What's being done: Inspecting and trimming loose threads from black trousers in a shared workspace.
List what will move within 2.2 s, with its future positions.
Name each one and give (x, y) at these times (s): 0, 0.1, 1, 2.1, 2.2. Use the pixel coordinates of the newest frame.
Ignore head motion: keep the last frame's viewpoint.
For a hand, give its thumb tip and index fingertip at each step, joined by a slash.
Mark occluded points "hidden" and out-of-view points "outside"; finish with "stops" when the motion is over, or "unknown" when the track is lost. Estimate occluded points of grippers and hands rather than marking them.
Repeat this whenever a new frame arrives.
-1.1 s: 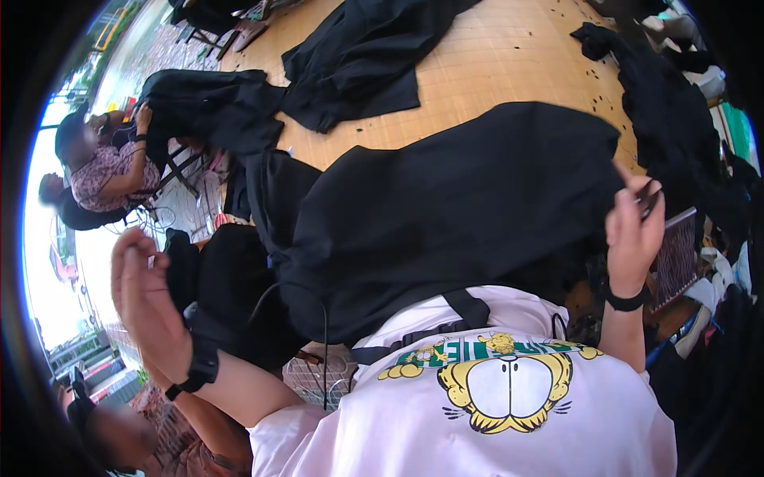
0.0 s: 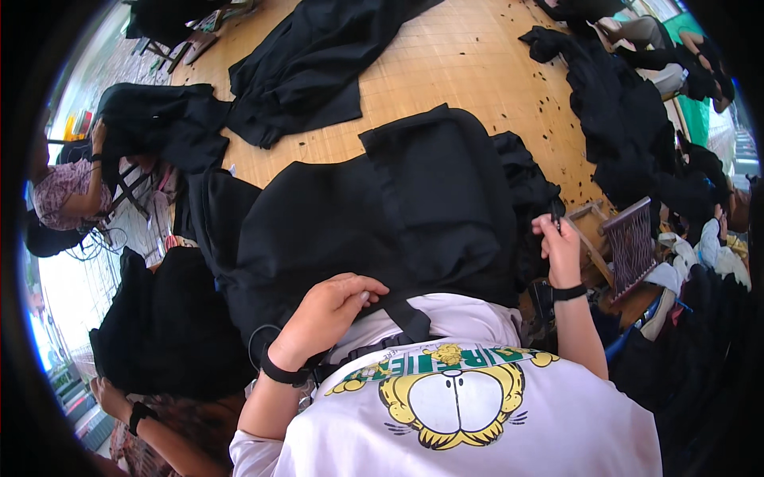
black trousers: (388, 221) (391, 220) (457, 205) (404, 211) (406, 210)
small thread snips: (556, 216) (545, 241) (604, 205) (485, 178) (492, 177)
left hand: (362, 294)/(383, 291) (366, 291)/(386, 288) (428, 246)/(441, 216) (363, 270)/(394, 240) (364, 265)/(392, 239)
right hand: (545, 219)/(536, 221) (534, 240)/(529, 243) (579, 202)/(576, 189) (486, 189)/(476, 181) (488, 183)/(481, 177)

